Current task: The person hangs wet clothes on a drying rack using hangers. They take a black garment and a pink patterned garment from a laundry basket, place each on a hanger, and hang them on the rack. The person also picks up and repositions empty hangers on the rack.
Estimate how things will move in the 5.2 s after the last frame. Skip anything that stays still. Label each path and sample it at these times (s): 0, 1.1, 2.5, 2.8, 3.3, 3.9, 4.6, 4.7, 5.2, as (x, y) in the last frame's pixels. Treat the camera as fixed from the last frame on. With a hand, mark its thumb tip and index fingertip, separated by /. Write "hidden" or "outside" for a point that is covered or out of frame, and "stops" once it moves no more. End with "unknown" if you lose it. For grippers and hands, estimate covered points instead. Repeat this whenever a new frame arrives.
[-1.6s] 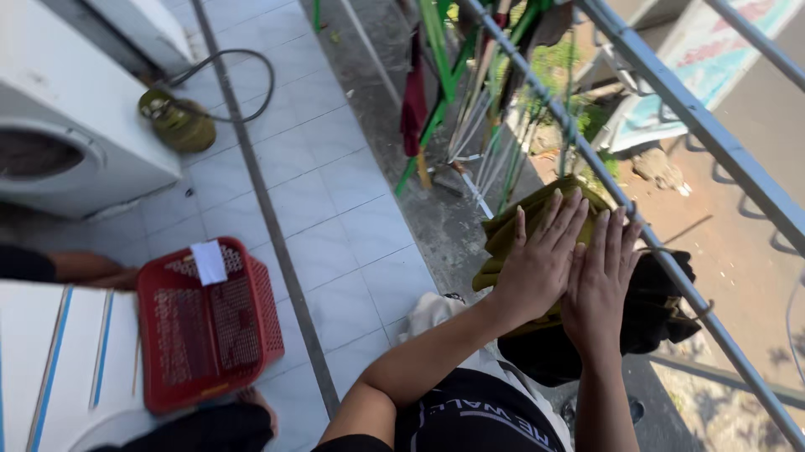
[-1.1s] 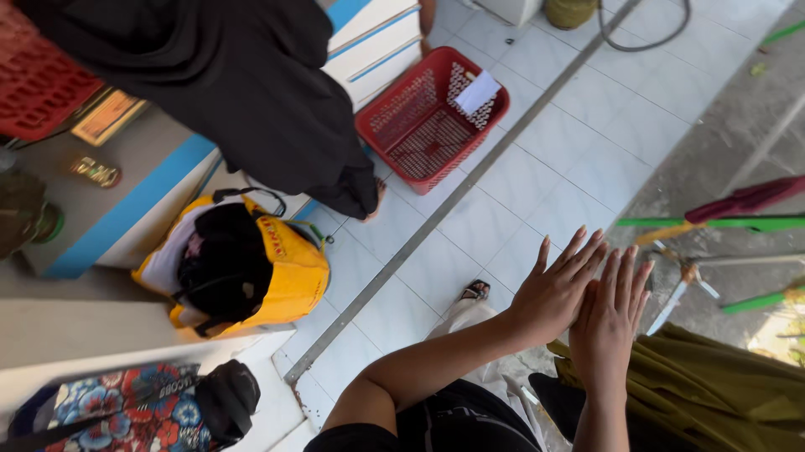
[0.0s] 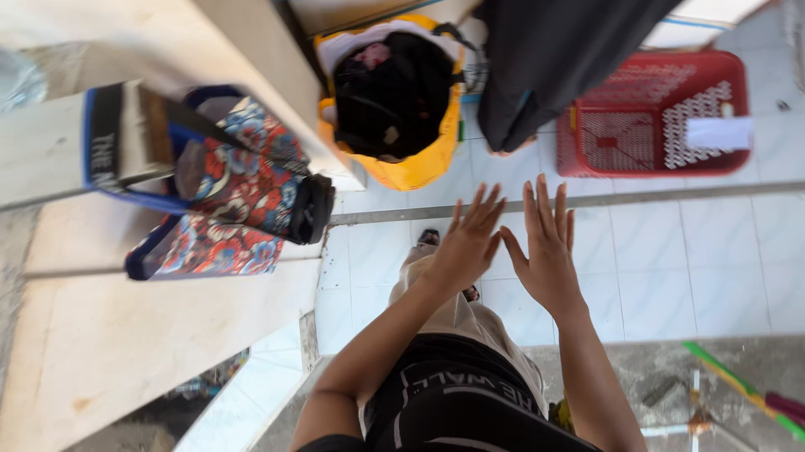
black shorts: hidden (402, 103) (585, 345) (487, 422) (608, 421) outside (730, 430) (728, 430) outside
left hand: (496, 234)/(502, 200) (381, 165)/(376, 148) (523, 329)/(539, 329) (508, 403)/(549, 403) (646, 349)/(674, 364) outside (802, 409)/outside (777, 400)/(784, 421) outside
right hand: (503, 233)/(527, 186) (394, 95)/(417, 62) (564, 409)/(650, 421) (495, 431)/(523, 435) outside outside outside outside outside

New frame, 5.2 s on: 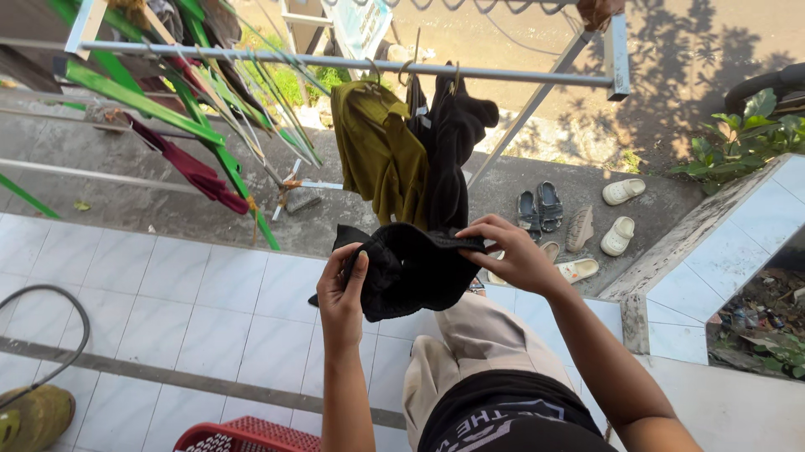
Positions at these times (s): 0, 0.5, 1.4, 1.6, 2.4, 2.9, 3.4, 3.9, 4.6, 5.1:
black shorts: (409, 267) (480, 134) (504, 79) (505, 84) (502, 73) (502, 66) outside (458, 95) (364, 230) (402, 183)
white wire hanger: hidden outside outside outside outside outside outside outside (491, 195) (457, 173)
left hand: (362, 257)/(367, 252) (452, 75)/(450, 72) outside (508, 0)/outside outside outside outside (450, 58)/(454, 62) (375, 158)/(387, 163) (407, 156)/(421, 157)
right hand: (468, 254)/(460, 237) (544, 132)/(527, 124) outside outside outside outside outside (654, 42)/(641, 82) (618, 216)/(610, 199) (614, 216)/(608, 198)

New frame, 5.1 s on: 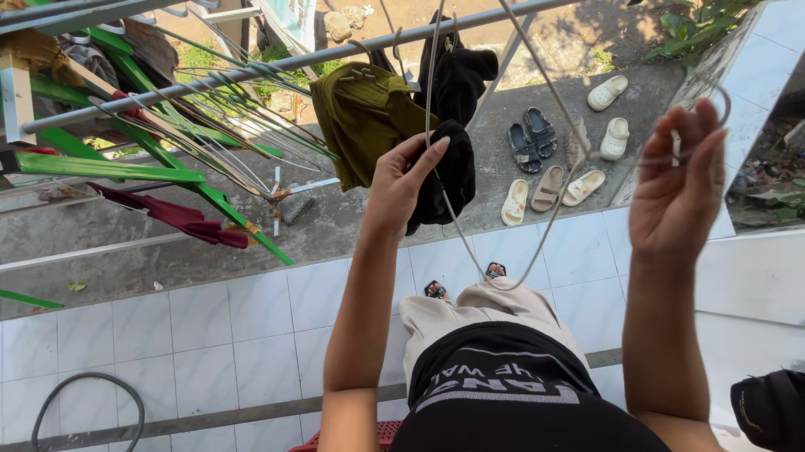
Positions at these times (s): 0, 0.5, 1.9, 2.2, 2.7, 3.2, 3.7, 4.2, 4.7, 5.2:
black shorts: (443, 176) (464, 192) (483, 164) (461, 178) (440, 197) (446, 187) (490, 218) (497, 213) (519, 192) (503, 222)
white wire hanger: (528, 151) (607, 155) (614, 132) (576, 147) (567, 169) (501, 196) (507, 184) (545, 167) (623, 143) (613, 162)
left hand: (442, 144)/(453, 139) (493, 163)/(491, 143) (419, 125)/(421, 126) (446, 115)/(458, 107) (448, 121)/(453, 123) (395, 120)/(395, 114) (443, 166)/(443, 153) (427, 157)/(420, 138) (406, 172)/(409, 182) (397, 174)/(395, 174)
right hand: (714, 138)/(696, 118) (706, 146)/(653, 163) (594, 134)/(607, 123) (579, 152)/(578, 157) (665, 180)/(620, 207) (520, 204)/(516, 224) (510, 183)/(511, 202) (557, 159)/(551, 184) (649, 129)/(637, 159) (636, 150)/(625, 178)

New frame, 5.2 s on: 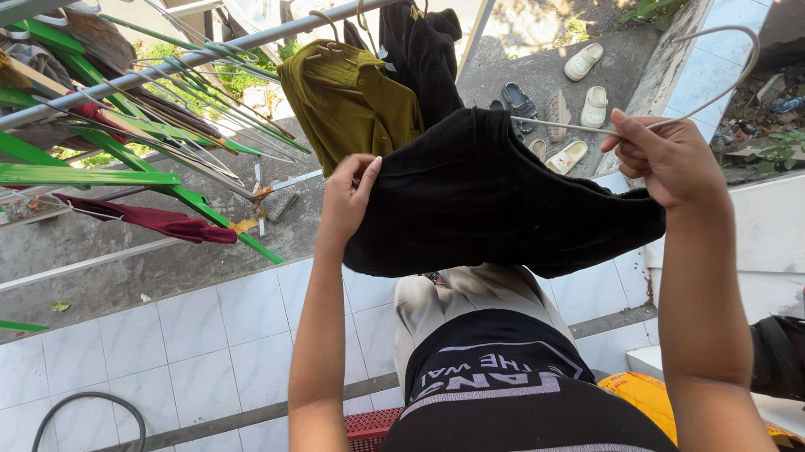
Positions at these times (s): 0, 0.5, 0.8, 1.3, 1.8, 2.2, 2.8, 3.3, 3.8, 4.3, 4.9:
black shorts: (491, 201) (482, 198) (481, 211) (491, 165) (606, 82) (624, 24) (535, 37) (546, 28) (524, 44) stops
white wire hanger: (597, 131) (504, 186) (523, 173) (529, 159) (668, 64) outside (530, 7) (540, 4) stops
black garment: (430, 63) (430, 63) (430, 63) (430, 63) (430, 63) (439, 47) (446, 52) (509, 45) (478, 25) stops
gold plastic hanger: (409, 12) (409, 12) (409, 12) (409, 12) (409, 12) (412, 8) (410, 18) outside outside stops
black top with white tag: (389, 58) (389, 58) (389, 58) (389, 58) (389, 58) (389, 58) (389, 58) (389, 58) (389, 58) (362, 55) (423, 94)
gold plastic hanger: (353, 28) (353, 28) (353, 28) (353, 28) (353, 28) (353, 28) (353, 28) (353, 28) (353, 28) (357, 22) (422, 40)
olive green shirt: (350, 103) (350, 103) (350, 103) (350, 103) (350, 103) (350, 103) (350, 103) (350, 103) (350, 103) (341, 95) (325, 54)
left hand: (378, 160)/(376, 161) (402, 161)/(413, 150) (403, 165)/(409, 159) (490, 151)/(487, 138) (477, 109)/(440, 92) (463, 76)/(410, 67) (450, 80)/(404, 50) (505, 80)/(471, 32) (471, 51)/(433, 39) (386, 116)/(334, 96) (412, 119)/(413, 93)
right hand: (620, 116)/(611, 146) (514, 184)/(505, 200) (552, 167)/(542, 191) (540, 161)/(540, 173) (674, 69)/(659, 79) outside (527, 1)/(517, 11) outside (549, 22)/(562, 14) (360, 82)/(358, 48) (438, 83)/(448, 98)

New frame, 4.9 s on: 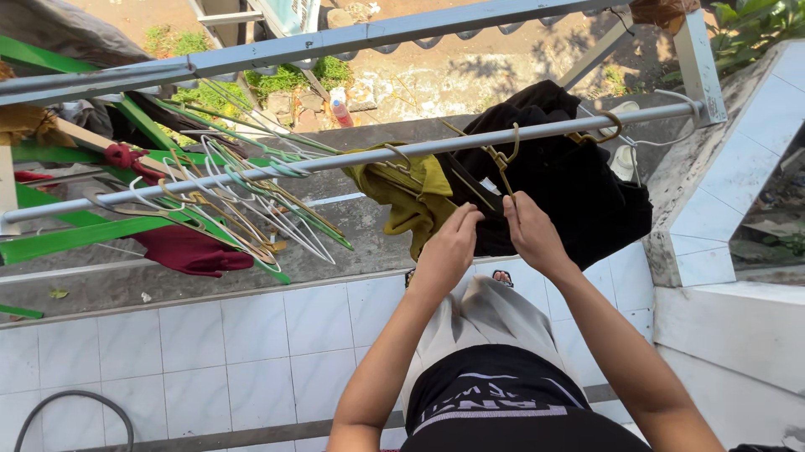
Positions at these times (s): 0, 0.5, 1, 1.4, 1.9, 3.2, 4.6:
black top with white tag: (484, 201) (531, 231) (553, 232) (529, 233) (534, 248) (535, 230) (503, 185)
gold plastic hanger: (499, 163) (574, 191) (596, 209) (573, 210) (573, 208) (570, 207) (528, 151)
left hand: (472, 233)/(478, 210) (499, 174)/(484, 152) (522, 155)/(523, 148) (503, 156)/(506, 151) (530, 192)/(529, 173) (504, 171)/(513, 161) (459, 178)/(413, 167)
right hand: (505, 199)/(512, 211) (587, 235)/(583, 250) (616, 250)/(622, 260) (588, 254)/(600, 265) (582, 254)/(585, 266) (589, 256)/(597, 235) (544, 192)/(544, 177)

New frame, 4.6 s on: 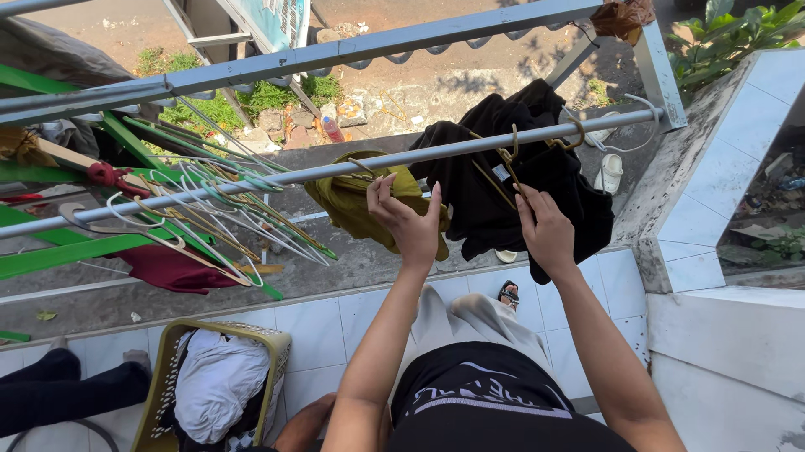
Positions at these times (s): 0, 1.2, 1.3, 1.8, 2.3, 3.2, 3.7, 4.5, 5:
black top with white tag: (484, 195) (499, 191) (494, 189) (507, 194) stops
olive green shirt: (365, 201) (451, 193) (451, 189) (444, 176) stops
white wire hanger: (283, 226) (283, 226) (283, 226) (220, 253) (181, 271) (192, 336) outside outside outside
left hand: (435, 188)/(389, 178) (465, 189)/(427, 155) (458, 184)/(427, 150) (374, 211)/(354, 186) (304, 250)/(293, 234) (316, 250)/(283, 235) (332, 307)/(296, 298) outside/(281, 447) outside
right hand: (519, 199)/(519, 185) (493, 202)/(505, 175) (488, 196)/(501, 169) (406, 218)/(408, 190) (292, 232)/(289, 199) (339, 237)/(337, 227) (360, 307)/(352, 292) (327, 403)/(310, 411) (210, 440)/(199, 436)

